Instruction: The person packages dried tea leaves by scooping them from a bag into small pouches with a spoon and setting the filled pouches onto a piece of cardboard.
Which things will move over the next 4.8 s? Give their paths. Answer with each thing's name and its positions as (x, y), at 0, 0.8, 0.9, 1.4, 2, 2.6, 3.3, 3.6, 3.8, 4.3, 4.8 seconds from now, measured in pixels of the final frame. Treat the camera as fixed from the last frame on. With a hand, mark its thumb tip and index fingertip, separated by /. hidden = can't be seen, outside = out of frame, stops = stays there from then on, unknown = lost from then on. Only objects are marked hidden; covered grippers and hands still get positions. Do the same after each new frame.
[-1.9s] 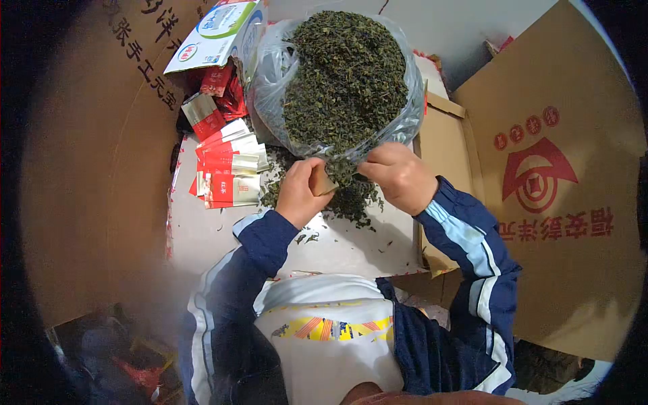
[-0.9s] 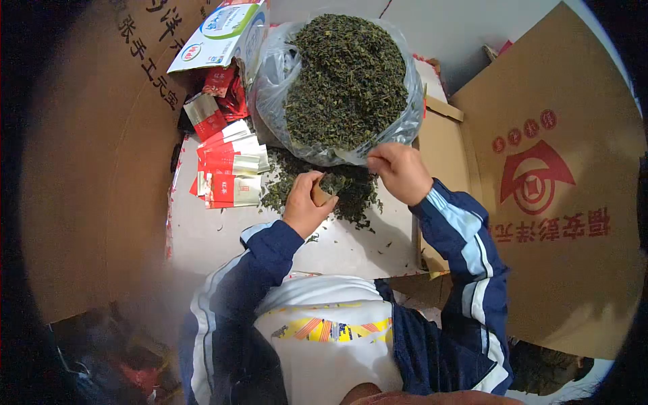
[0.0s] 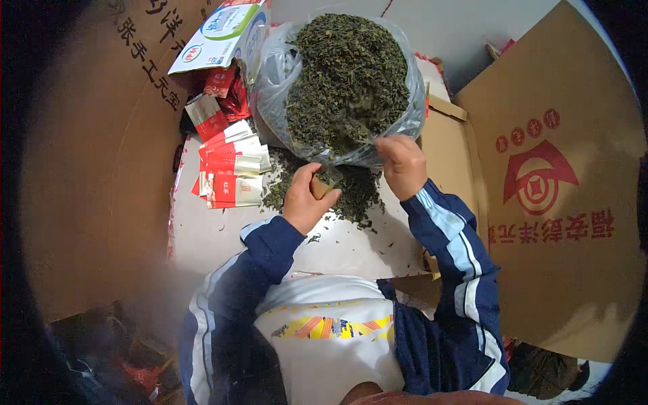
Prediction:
clear plastic spoon: (364, 138) (346, 170) (342, 172) (328, 188) (340, 185) (352, 227) (352, 219) stops
red and gold tea pouch: (323, 183) (324, 185) (325, 188) (321, 195) (324, 197) (313, 202) (321, 207) (349, 214) (367, 215) (408, 208) (455, 139)
left hand: (335, 193)/(316, 165) (336, 196)/(320, 166) (337, 197)/(321, 167) (333, 205)/(322, 178) (335, 204)/(324, 179) (329, 211)/(319, 189) (343, 219)/(337, 197) (363, 226)/(359, 195) (375, 230)/(372, 192) (380, 237)/(378, 195) (301, 227)/(298, 210)
right hand: (387, 149)/(380, 142) (375, 193)/(364, 179) (369, 200)/(358, 184) (353, 223)/(344, 209) (369, 219)/(359, 204) (374, 236)/(368, 231) (347, 239)/(352, 209) (348, 236)/(356, 201) (352, 236)/(358, 202) (380, 229)/(389, 207) (437, 148)/(448, 146)

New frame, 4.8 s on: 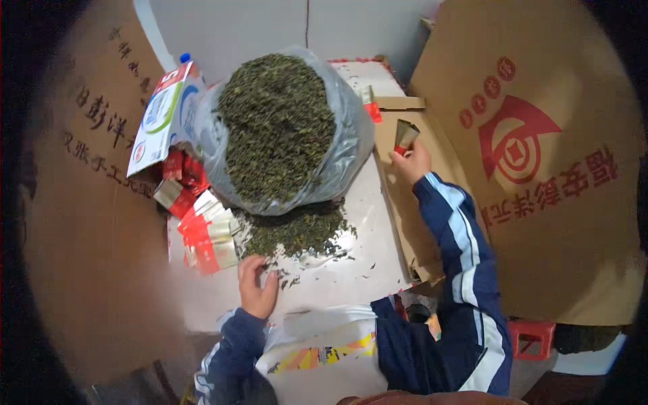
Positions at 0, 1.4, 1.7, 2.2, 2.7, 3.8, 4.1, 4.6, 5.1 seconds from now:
clear plastic spoon: (312, 260) (312, 260) (312, 260) (312, 260) (309, 263) (291, 234) (294, 202) (286, 176) (282, 182)
red and gold tea pouch: (405, 138) (381, 101) (378, 105) stops
red and gold tea pouch: (216, 256) (216, 256) (216, 256) (216, 256) (222, 254) (273, 246) (275, 244) (277, 234) (273, 229)
left hand: (274, 276)/(266, 261) (278, 273)/(273, 263) (276, 275)/(269, 265) (218, 269)/(216, 251) (211, 260)/(214, 240) (277, 260)/(259, 235) (279, 259)/(261, 233) (282, 250)/(262, 225) (281, 239)/(258, 214)
right hand: (392, 152)/(404, 146) (381, 112)/(393, 106) (397, 102)/(402, 96) (351, 223)/(344, 214) (335, 265)/(327, 257) (314, 234)/(313, 229) (306, 197)/(309, 197) (306, 173)/(302, 170) (315, 182)/(302, 179)

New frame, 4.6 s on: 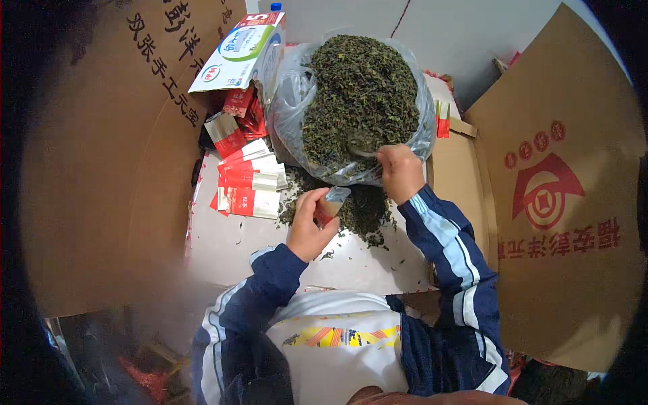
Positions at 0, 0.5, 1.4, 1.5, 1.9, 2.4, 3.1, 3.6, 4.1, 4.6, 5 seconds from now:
clear plastic spoon: (366, 152) (366, 156) (353, 185) (357, 184) (371, 169) (371, 151) (369, 174) (357, 186) (372, 175) (376, 157) (373, 174)
left hand: (334, 220)/(324, 189) (336, 209)/(322, 178) (335, 210)/(328, 181) (335, 209)/(327, 181) (337, 212)/(326, 183) stops
right hand: (384, 156)/(381, 152) (393, 167)/(386, 160) (379, 213)/(369, 202) (387, 209)/(374, 201) (386, 173)/(383, 171) (395, 161)/(392, 155) (404, 181)/(394, 174) (388, 209)/(373, 201) (391, 175)/(389, 171) (401, 164)/(397, 160) (405, 181)/(398, 176)

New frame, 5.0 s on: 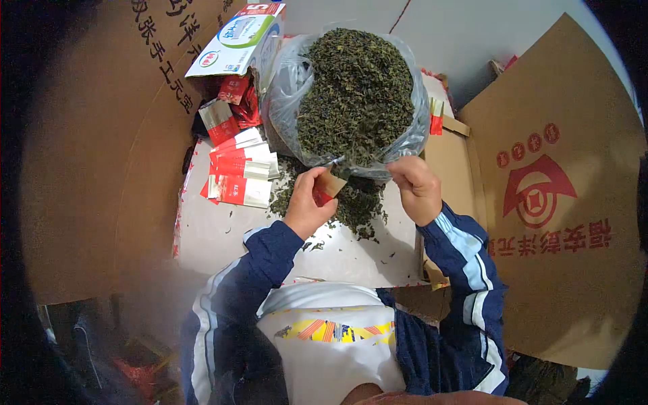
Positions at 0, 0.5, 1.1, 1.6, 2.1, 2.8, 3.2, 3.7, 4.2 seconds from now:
clear plastic spoon: (367, 164) (356, 176) (348, 184) (371, 182) (342, 227) hidden hidden (336, 231) (336, 231)
red and gold tea pouch: (328, 187) (331, 190) (331, 196) (317, 206) (314, 213) (359, 208) (392, 206) (461, 141) (453, 120)
left hand: (332, 202)/(322, 169) (333, 204)/(325, 171) (334, 206)/(328, 175) (328, 212)/(318, 183) (322, 219)/(312, 197) (361, 222)/(345, 193) (377, 232)/(370, 196) (303, 242)/(300, 222) (303, 241)/(300, 222)
right hand: (399, 173)/(392, 167) (384, 200)/(376, 185) (377, 215)/(362, 198) (397, 204)/(391, 195) (361, 237)/(357, 231) (355, 232)/(364, 203) (377, 223)/(383, 214) (446, 150)/(453, 149) (443, 128)/(447, 128)

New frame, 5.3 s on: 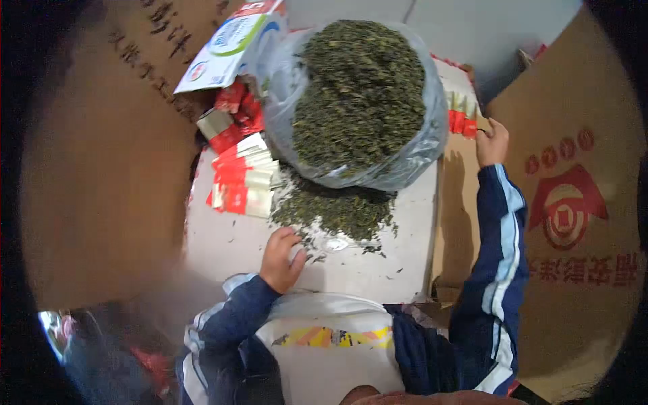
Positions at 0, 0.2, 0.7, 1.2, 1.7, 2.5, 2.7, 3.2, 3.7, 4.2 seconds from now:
clear plastic spoon: (341, 243) (341, 243) (341, 243) (342, 244) (354, 183) (365, 150) (365, 150) (349, 202) (332, 209) (348, 181)
red and gold tea pouch: (247, 201) (247, 201) (254, 204) (259, 216) (287, 217) (308, 224) (315, 215) (316, 206) (326, 212) (317, 210)
left hand: (302, 252)/(297, 238) (289, 250)/(288, 238) (244, 209)/(249, 193) (246, 226)/(253, 210) (285, 230)/(292, 212) (315, 237)/(297, 201) (321, 232)/(303, 197) (323, 224)/(307, 190) (324, 228)/(316, 196) (321, 225)/(307, 194)
right hand: (480, 128)/(484, 119) (456, 153)/(458, 136) (358, 254)/(354, 245) (360, 255)/(359, 248) (371, 195)/(372, 189) (385, 160)/(381, 156) (390, 162)/(382, 159) (380, 213)/(369, 210) (354, 246)/(341, 234) (364, 196)/(364, 189)

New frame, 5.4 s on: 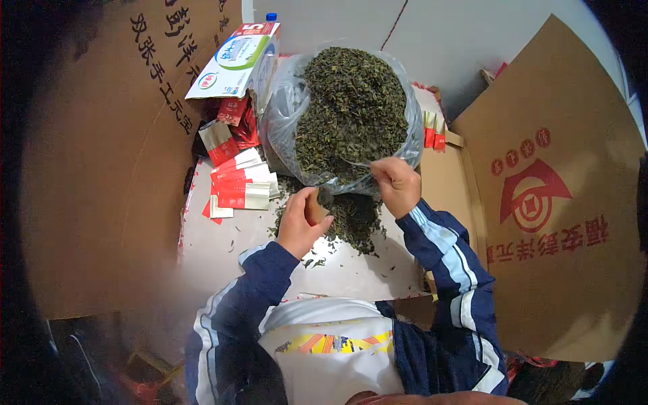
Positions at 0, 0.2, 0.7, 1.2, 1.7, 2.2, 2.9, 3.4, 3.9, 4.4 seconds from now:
clear plastic spoon: (356, 160) (356, 174) (349, 196) (347, 191) (365, 170) (366, 160) (337, 200) (351, 210) (344, 245) hidden
red and gold tea pouch: (318, 206) (316, 201) (323, 207) (317, 211) (320, 214) (320, 207) (320, 211) (308, 219) (305, 217) (333, 219)
left hand: (328, 219)/(311, 189) (326, 216)/(310, 184) (324, 218)/(316, 189) (324, 218)/(312, 194) (332, 223)/(314, 199) (331, 218)/(312, 192) (330, 220)/(313, 193) (327, 228)/(305, 205) (318, 225)/(297, 203) (349, 232)/(331, 209)
right hand: (382, 170)/(375, 165) (385, 185)/(378, 179) (374, 203)/(366, 200) (375, 215)/(367, 207) (380, 170)/(379, 170) (391, 172)/(386, 167) (367, 232)/(354, 214) (382, 226)/(373, 218) (361, 253)/(358, 247) (342, 241)/(340, 231)

